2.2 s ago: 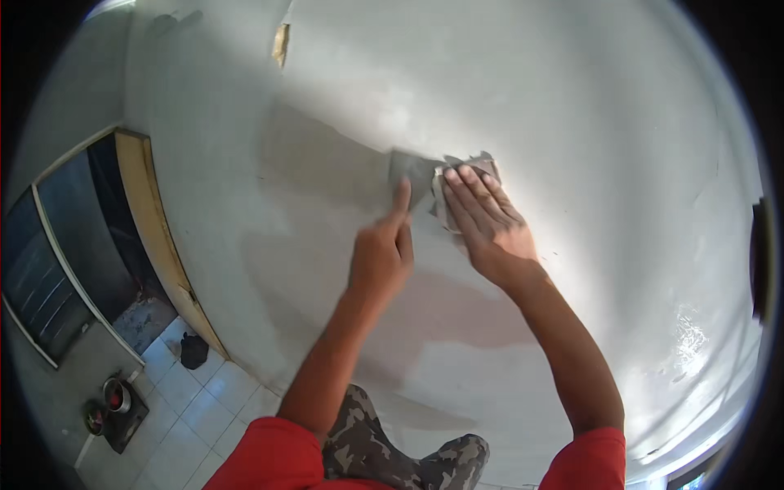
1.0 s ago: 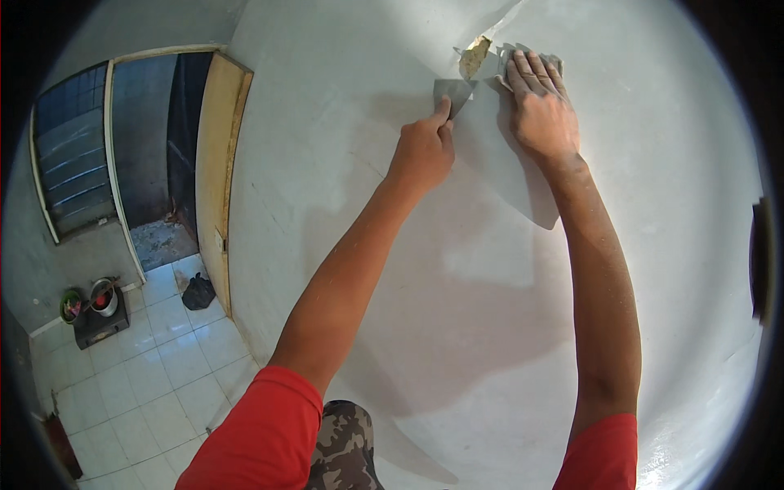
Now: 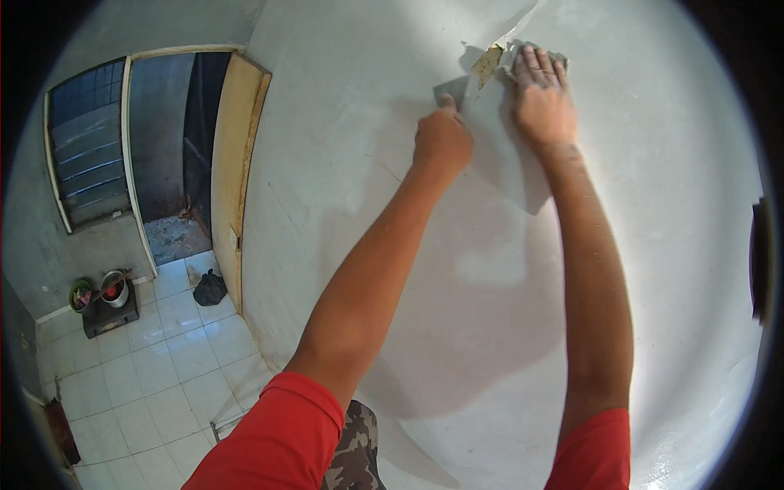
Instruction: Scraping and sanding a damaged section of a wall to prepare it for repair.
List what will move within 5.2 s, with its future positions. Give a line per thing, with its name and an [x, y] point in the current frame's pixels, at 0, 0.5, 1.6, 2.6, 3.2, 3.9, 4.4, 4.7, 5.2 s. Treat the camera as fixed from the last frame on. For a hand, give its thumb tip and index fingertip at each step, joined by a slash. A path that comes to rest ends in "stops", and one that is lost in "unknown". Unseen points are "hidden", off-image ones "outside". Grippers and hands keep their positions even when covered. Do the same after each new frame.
metal putty knife with orange handle: [450, 98] [372, 213] [358, 252] [489, 91] [488, 83] [417, 80] [482, 103] [487, 103] [476, 77]
folded piece of sandpaper: [537, 65] [444, 133] [497, 117] [690, 150] [689, 155] stops
left hand: [455, 123]/[446, 107] [372, 229]/[372, 216] [362, 284]/[359, 249] [498, 118]/[481, 90] [501, 119]/[475, 82] [428, 98]/[434, 88] [490, 129]/[472, 104] [492, 129]/[475, 104] [482, 95]/[470, 80]
right hand: [512, 89]/[512, 65] [444, 144]/[430, 117] [513, 131]/[495, 107] [688, 174]/[688, 146] [688, 180]/[686, 146] stops

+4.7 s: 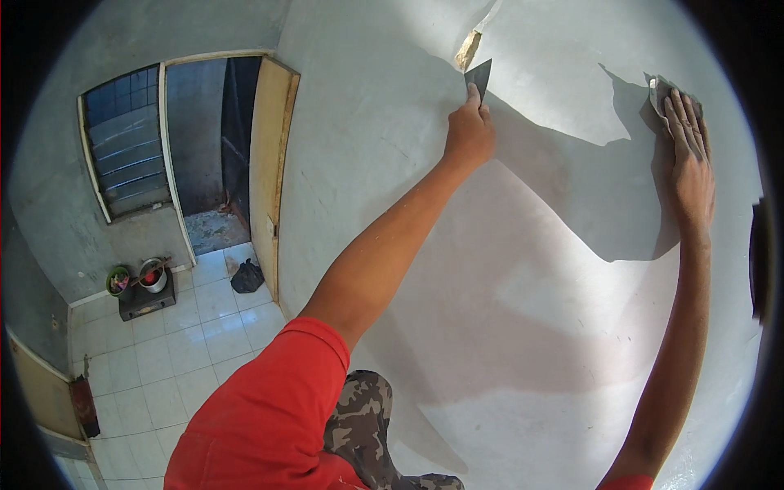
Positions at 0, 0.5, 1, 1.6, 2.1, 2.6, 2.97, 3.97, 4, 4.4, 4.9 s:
metal putty knife with orange handle: [477, 85] [466, 64] [456, 69] [478, 69] [476, 68] [467, 56] [470, 57] [406, 75] [399, 75] [410, 199] [385, 270]
folded piece of sandpaper: [673, 105] [672, 108] [671, 108] [671, 105] [671, 107] [669, 117] [670, 114] [671, 113] [671, 113] [580, 55] [447, 86]
left hand: [482, 107]/[468, 87] [471, 77]/[463, 67] [458, 86]/[449, 69] [488, 85]/[473, 73] [495, 96]/[460, 71] [488, 71]/[484, 72] [491, 83]/[481, 79] [426, 86]/[423, 81] [420, 87]/[418, 83] [404, 218]/[404, 199] [382, 285]/[386, 270]
right hand: [675, 133]/[666, 100] [675, 134]/[667, 99] [675, 136]/[663, 100] [674, 135]/[665, 103] [672, 133]/[666, 102] [674, 139]/[667, 104] [674, 142]/[664, 105] [674, 145]/[663, 110] [674, 144]/[665, 109] [578, 74]/[577, 47] [448, 100]/[437, 80]

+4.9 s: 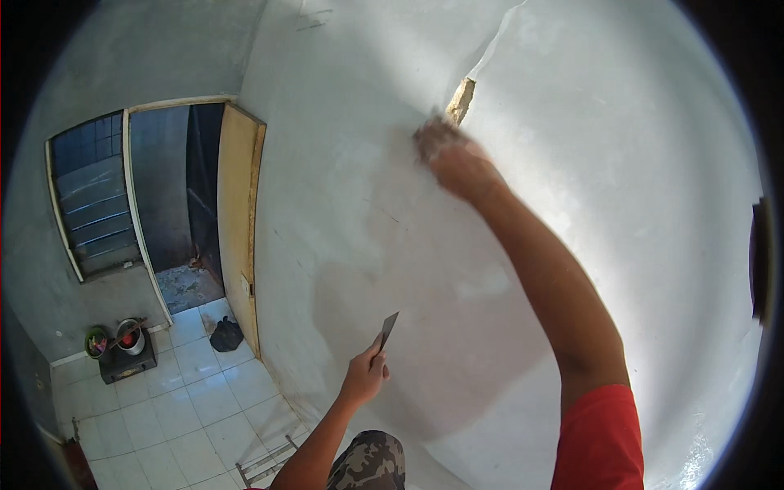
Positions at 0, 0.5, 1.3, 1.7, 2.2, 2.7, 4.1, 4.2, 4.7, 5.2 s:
metal putty knife with orange handle: [383, 337] [352, 352] [372, 360] [357, 364] [325, 325] [334, 63] [373, 41] [401, 55] [367, 57] [353, 42]
folded piece of sandpaper: [434, 137] [459, 76] [457, 105] [448, 119] [562, 300] [605, 322] stops
left hand: [383, 354]/[383, 337] [352, 370]/[352, 354] [372, 379]/[372, 361] [360, 376]/[359, 358] [333, 328]/[346, 325] [347, 51]/[372, 51] [385, 38]/[396, 37] [416, 56]/[427, 57] [384, 40]/[392, 48] [388, 21]/[395, 38]
right hand: [436, 154]/[422, 131] [473, 102]/[461, 82] [455, 122]/[442, 100] [445, 142]/[437, 125] [566, 319]/[567, 285] [607, 342]/[614, 315] [601, 342]/[611, 320] [601, 342]/[611, 320] [597, 342]/[612, 321] [594, 344]/[612, 320]

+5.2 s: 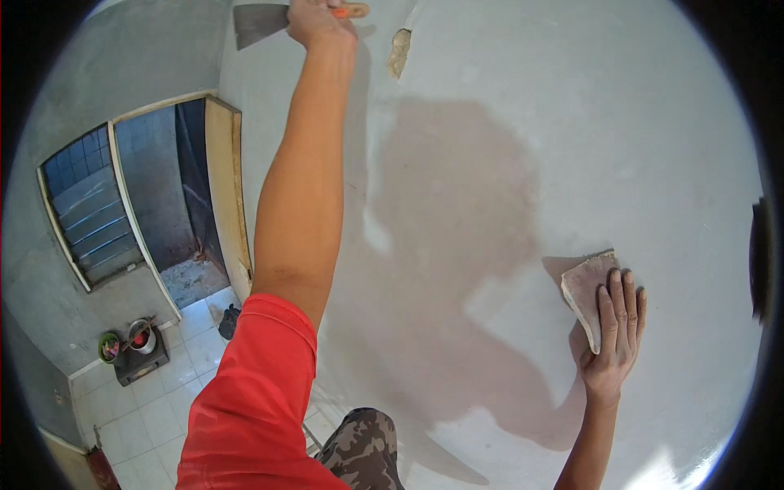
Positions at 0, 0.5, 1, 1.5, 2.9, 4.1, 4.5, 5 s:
metal putty knife with orange handle: [285, 18] [313, 21] [324, 30] [294, 21] [311, 30] [377, 53] [382, 51] [378, 56]
left hand: outside/[327, 5] outside/[335, 17] [337, 4]/[341, 19] [325, 0]/[329, 17] [341, 13]/[341, 28] [346, 70]/[370, 50] [347, 64]/[372, 53] [341, 75]/[375, 55]

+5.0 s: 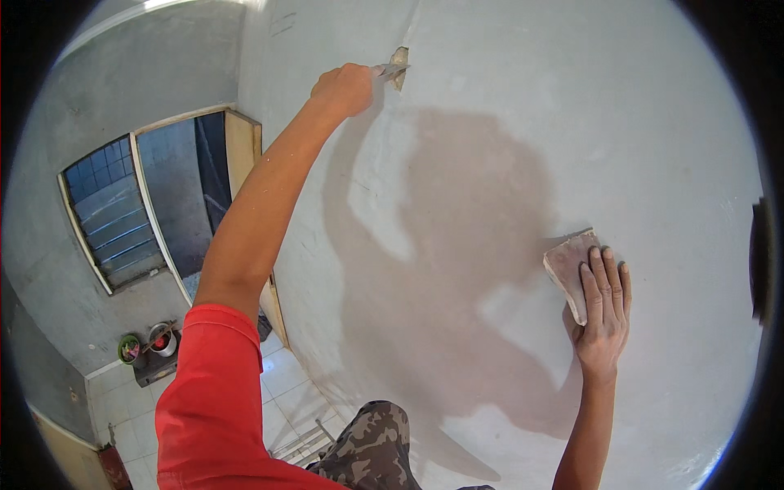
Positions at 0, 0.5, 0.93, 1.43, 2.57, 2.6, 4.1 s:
metal putty knife with orange handle: [382, 71] [357, 115] [382, 92] [387, 83] [390, 46] [391, 56] [384, 62]
left hand: [351, 89]/[381, 69] [333, 129]/[359, 115] [349, 112]/[377, 91] [353, 103]/[383, 84] [359, 67]/[383, 52] [358, 72]/[382, 59] [363, 76]/[377, 66]

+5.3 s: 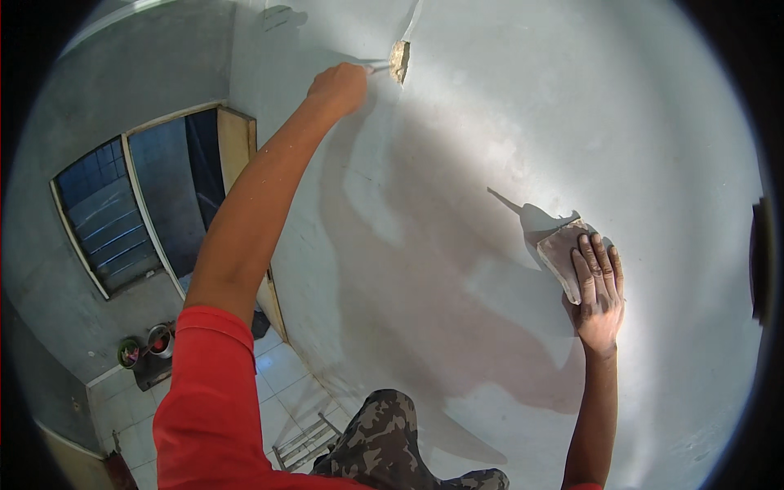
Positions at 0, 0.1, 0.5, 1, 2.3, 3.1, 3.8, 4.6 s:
metal putty knife with orange handle: [372, 69] [382, 55] [368, 107] [377, 142] [359, 287] [381, 259] [405, 227] [396, 220]
folded piece of sandpaper: [568, 255] [568, 255] [569, 256] [570, 252] [384, 148] [401, 168] [445, 27] [423, 1]
left hand: [347, 88]/[368, 72] [352, 77]/[377, 60] [340, 120]/[369, 107] [350, 160]/[375, 138] [353, 308]/[356, 282] [290, 455]/[289, 450] [411, 237]/[399, 227] [404, 224]/[389, 222]
right hand: [582, 278]/[579, 249] [582, 278]/[580, 249] [576, 277]/[579, 249] [579, 266]/[579, 238] [386, 158]/[372, 138] [408, 179]/[393, 159] [455, 57]/[452, 42] [417, 15]/[406, 0]

